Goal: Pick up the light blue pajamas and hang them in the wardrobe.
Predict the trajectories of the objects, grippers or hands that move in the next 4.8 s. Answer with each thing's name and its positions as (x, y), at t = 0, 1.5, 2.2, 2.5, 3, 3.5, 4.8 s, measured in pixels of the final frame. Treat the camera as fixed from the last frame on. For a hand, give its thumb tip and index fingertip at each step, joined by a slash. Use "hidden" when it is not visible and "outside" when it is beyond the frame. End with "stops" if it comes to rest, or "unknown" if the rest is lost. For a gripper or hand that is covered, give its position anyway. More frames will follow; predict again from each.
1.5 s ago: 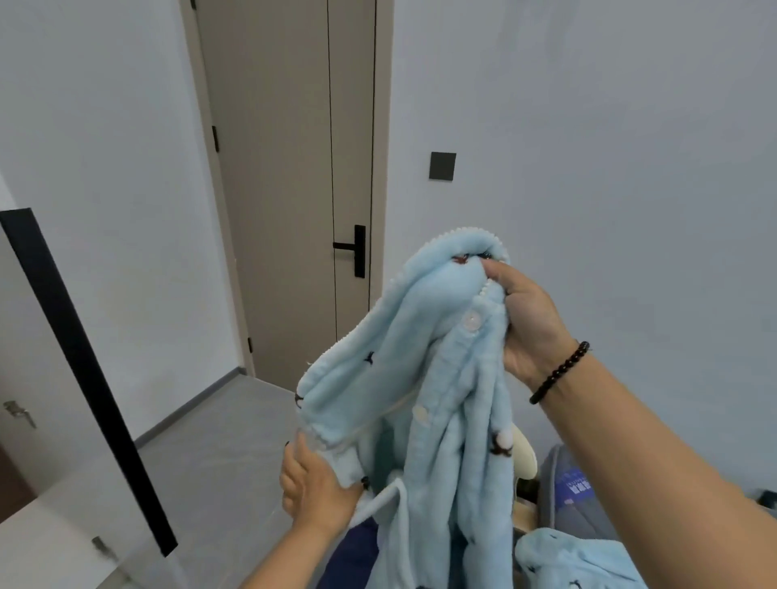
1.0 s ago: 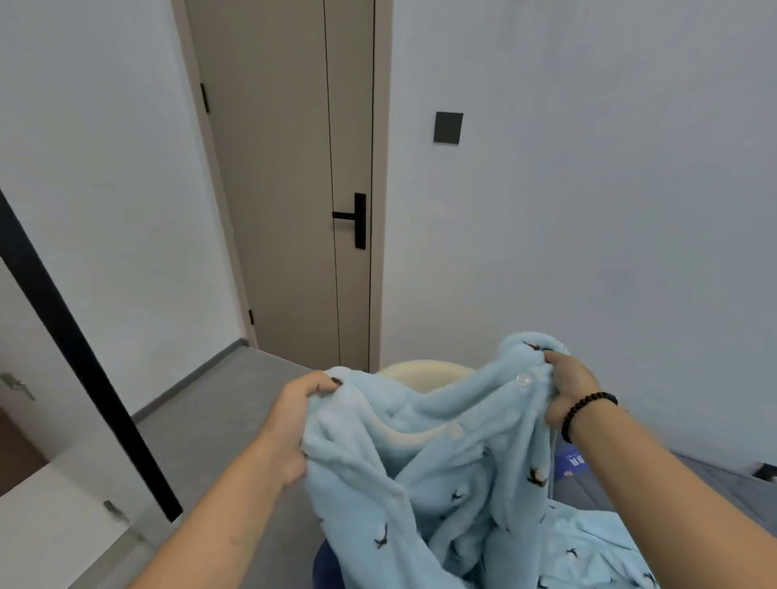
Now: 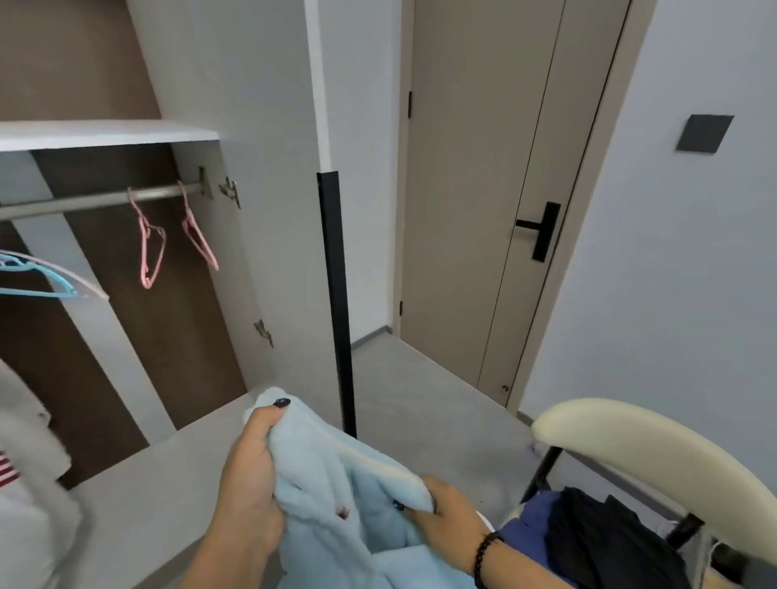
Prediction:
light blue pajama top: (346, 504) (56, 396) outside outside outside outside outside
light blue plastic hanger: (30, 277) (30, 277) (6, 284) (12, 280) (52, 284) (132, 326) (162, 399)
left hand: (281, 398)/(297, 428) outside outside outside outside outside outside
right hand: (394, 505)/(397, 493) (99, 364)/(112, 361) (17, 282)/(25, 273) (7, 256)/(7, 270) (63, 257)/(62, 270) (153, 301)/(156, 308) (143, 371)/(158, 382)

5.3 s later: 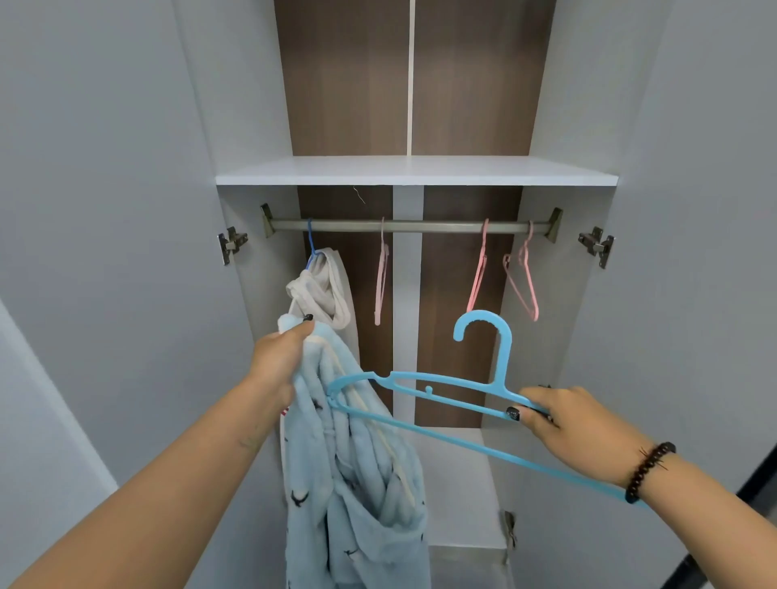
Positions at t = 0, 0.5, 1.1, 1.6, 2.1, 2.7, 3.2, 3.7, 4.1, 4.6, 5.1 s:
light blue pajama top: (352, 468) (349, 460) (344, 462) (354, 429) (320, 459) (347, 484) (393, 460) (375, 468) (364, 473) (356, 465) (309, 434)
light blue plastic hanger: (486, 415) (428, 435) (439, 405) (433, 304) (379, 328) (356, 393) (379, 371) (377, 384) (364, 390) (355, 377) (312, 363)
left hand: (315, 319)/(311, 334) (362, 306)/(367, 316) (364, 362)/(318, 376) (322, 301)/(295, 331) (281, 330)/(224, 364) (261, 393)/(203, 431) (313, 380)/(261, 416) (322, 379)/(274, 414) (293, 381)/(249, 420) (286, 376)/(248, 404) (257, 349)/(218, 368)
right hand: (511, 405)/(527, 429) (438, 424)/(448, 457) (450, 402)/(463, 420) (461, 406)/(495, 403) (437, 419)/(431, 418) (463, 336)/(456, 336) (435, 392)/(446, 385) (444, 331)/(423, 332) (467, 354)/(474, 339) (424, 370)/(432, 345) (374, 372)/(374, 375)

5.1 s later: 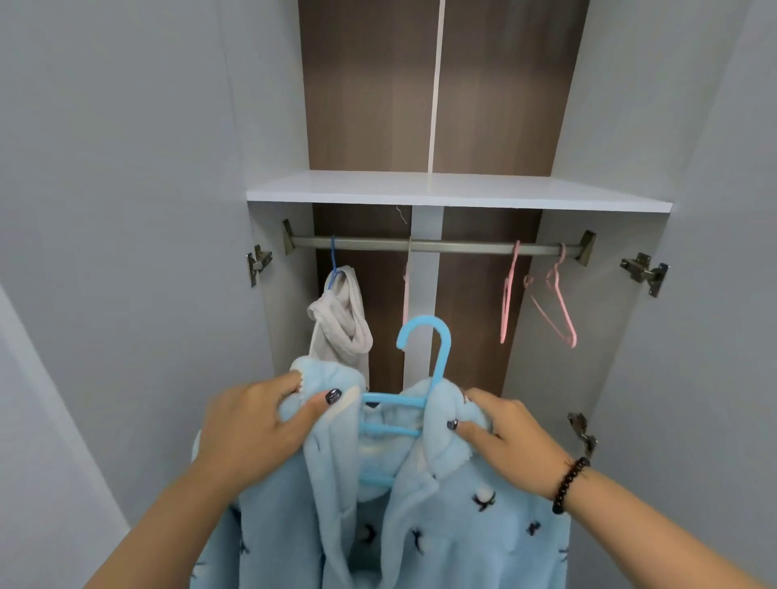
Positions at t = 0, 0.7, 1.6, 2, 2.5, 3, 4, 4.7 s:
light blue pajama top: (388, 498) (380, 409) (417, 326) (454, 324) (468, 323) (468, 329) (439, 327) (442, 333)
light blue plastic hanger: (407, 419) (368, 278) (446, 227) (481, 211) (478, 216) (463, 236) (422, 237) (424, 237)
pale pink plastic hanger: (407, 291) (407, 291) (460, 283) (492, 283) (476, 260) stops
left hand: (327, 397)/(276, 417) (379, 358)/(358, 348) (418, 309)/(400, 307) (460, 307)/(446, 298) (474, 292)/(465, 286) (400, 285)/(401, 281) (408, 295)/(405, 291) (412, 302)/(406, 304)
right hand: (449, 419)/(452, 422) (401, 342)/(405, 347) (453, 283)/(451, 286) (490, 294)/(489, 291) (479, 289)/(477, 289) (488, 293)/(486, 291) (445, 279)/(449, 278) (443, 282)/(448, 283)

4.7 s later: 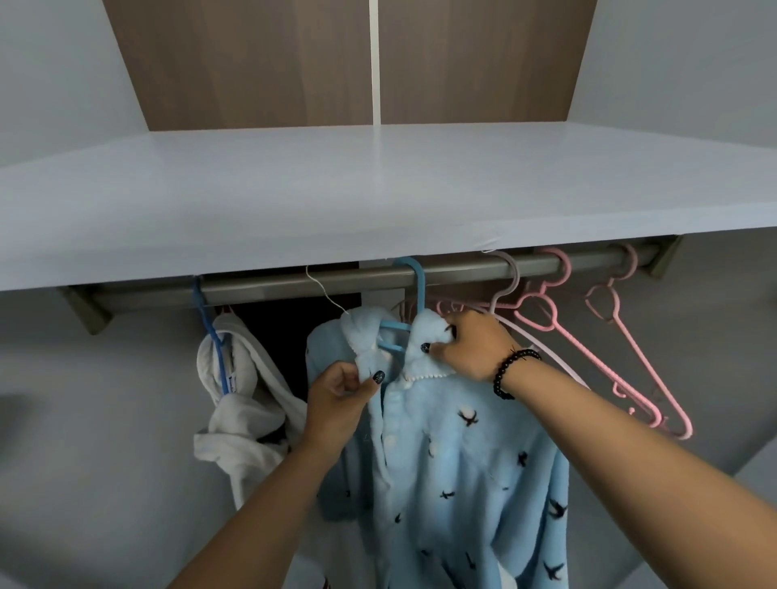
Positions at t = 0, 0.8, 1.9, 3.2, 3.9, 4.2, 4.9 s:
light blue pajama top: (443, 449) (439, 460) (398, 455) (403, 449) (402, 445) (400, 437) (400, 430)
light blue plastic hanger: (407, 328) (384, 291) stops
left hand: (376, 381)/(367, 385) (413, 381)/(396, 385) (360, 373)/(360, 365) (360, 369)/(364, 354) (359, 365)/(357, 357) (369, 357)/(360, 341) (375, 358)/(363, 346)
right hand: (433, 346)/(440, 343) (428, 357)/(431, 347) (380, 350)/(373, 353) (380, 349)/(378, 354) (376, 345)/(377, 350) (383, 350)/(379, 353) (373, 336)/(400, 347)

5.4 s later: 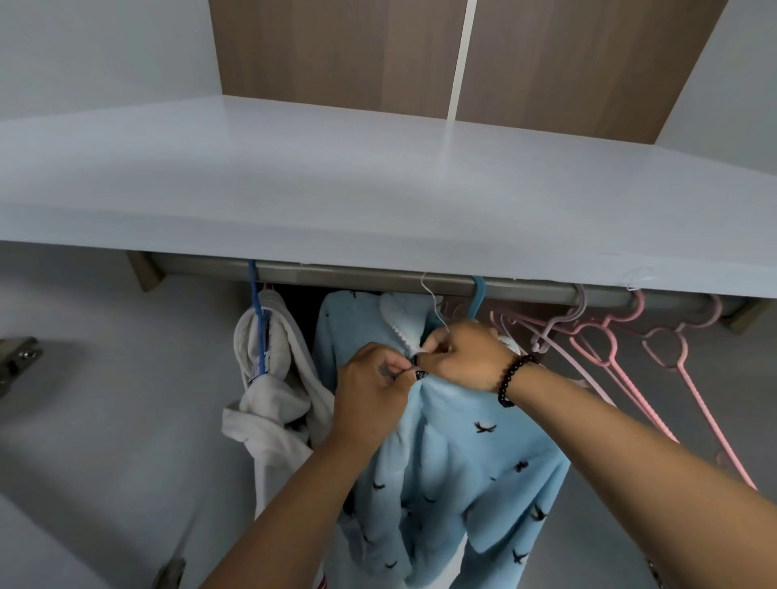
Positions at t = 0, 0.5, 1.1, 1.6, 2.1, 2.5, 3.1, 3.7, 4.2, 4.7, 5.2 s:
light blue pajama top: (437, 449) (442, 450) (440, 452) (442, 460) (436, 458) (441, 457) (393, 462) (300, 465) (339, 469) (339, 469) hidden
light blue plastic hanger: (475, 304) (475, 304) (475, 304) (475, 304) (475, 304) (452, 333) (356, 316) (281, 303) (297, 305) hidden hidden
white hoodie on a dark blue hanger: (277, 395) (277, 395) (277, 395) (277, 395) (277, 395) (277, 395) (288, 425) (215, 453) (241, 395) hidden hidden
left hand: (407, 373)/(406, 370) (418, 360)/(416, 356) (416, 366)/(422, 359) (414, 378)/(416, 375) (412, 381)/(413, 380) (391, 368)/(395, 358) (288, 382)/(258, 335) (235, 400)/(242, 387) (367, 360)/(377, 332) (570, 582)/(585, 570) outside
right hand: (412, 354)/(424, 369) (428, 350)/(454, 366) (432, 353)/(453, 368) (431, 373)/(447, 381) (423, 369)/(419, 357) (472, 360)/(499, 325) (380, 360)/(379, 344) (279, 356)/(297, 341) (437, 396)/(433, 375) outside unknown

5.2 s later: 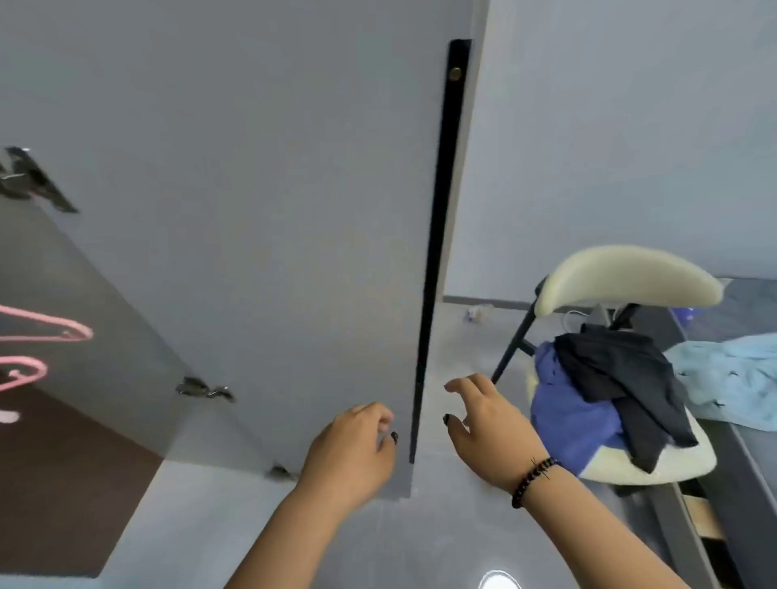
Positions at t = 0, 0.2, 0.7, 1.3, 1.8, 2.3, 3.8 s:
light blue pajama pants: (728, 379) (728, 379) (728, 379) (728, 379) (728, 379) (728, 379) outside
left hand: (386, 427)/(395, 415) (510, 408)/(516, 398) (656, 392)/(666, 393) (761, 341)/(769, 347) outside outside outside
right hand: (444, 409)/(444, 382) (565, 405)/(563, 380) (731, 434)/(729, 419) outside outside outside outside

